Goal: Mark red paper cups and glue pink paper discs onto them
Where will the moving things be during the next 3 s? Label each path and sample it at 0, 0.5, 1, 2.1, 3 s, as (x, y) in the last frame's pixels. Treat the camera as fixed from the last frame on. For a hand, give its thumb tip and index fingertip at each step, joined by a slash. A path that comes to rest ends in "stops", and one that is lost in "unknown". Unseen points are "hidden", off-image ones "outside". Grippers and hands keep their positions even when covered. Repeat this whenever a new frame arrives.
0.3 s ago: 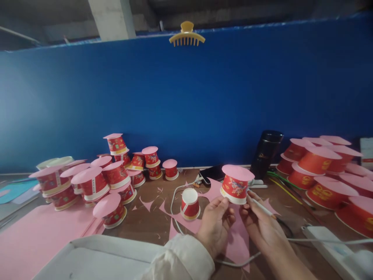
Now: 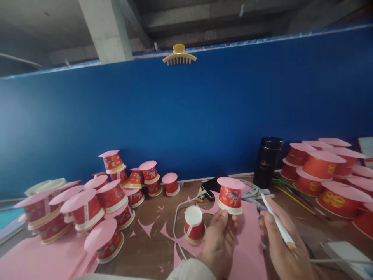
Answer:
white marker pen with orange end: (278, 222) (262, 239) (262, 237) (258, 235) (259, 231)
left hand: (228, 211)/(227, 211) (233, 212)/(235, 213) (235, 214)/(240, 217) (236, 215)/(240, 219) (229, 213)/(232, 213)
right hand: (263, 216)/(263, 200) (249, 230)/(244, 221) (248, 228)/(244, 219) (246, 228)/(242, 220) (245, 227)/(242, 217)

